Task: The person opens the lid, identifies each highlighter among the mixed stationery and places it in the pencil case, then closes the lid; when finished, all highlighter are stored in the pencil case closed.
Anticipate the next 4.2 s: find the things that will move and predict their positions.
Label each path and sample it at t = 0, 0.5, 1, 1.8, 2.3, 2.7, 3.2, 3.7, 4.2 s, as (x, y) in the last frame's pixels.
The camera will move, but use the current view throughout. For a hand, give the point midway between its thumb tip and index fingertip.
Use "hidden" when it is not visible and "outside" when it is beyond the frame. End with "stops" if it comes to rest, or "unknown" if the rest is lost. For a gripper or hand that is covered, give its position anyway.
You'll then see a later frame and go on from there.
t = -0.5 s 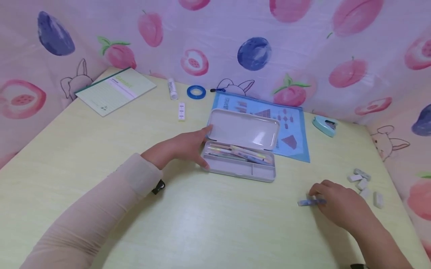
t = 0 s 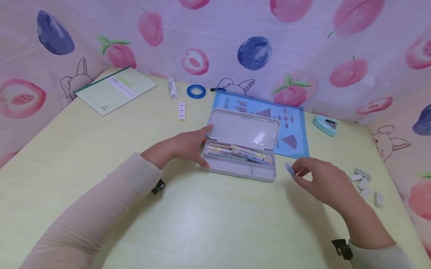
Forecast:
white hinged pencil case: (241, 147) (241, 147) (241, 147) (241, 147) (241, 147) (241, 147) (242, 149) (240, 158) (239, 160)
blue highlighter: (292, 171) (267, 140) (251, 143) (244, 148) (245, 148) (245, 148) (245, 148) hidden hidden
left hand: (212, 144) (212, 144) (212, 144) (212, 144) (212, 125) (212, 111) (213, 117) (219, 146) (219, 153)
right hand: (286, 173) (263, 143) (248, 145) (245, 144) (277, 122) (276, 120) (282, 129) (267, 154) (261, 162)

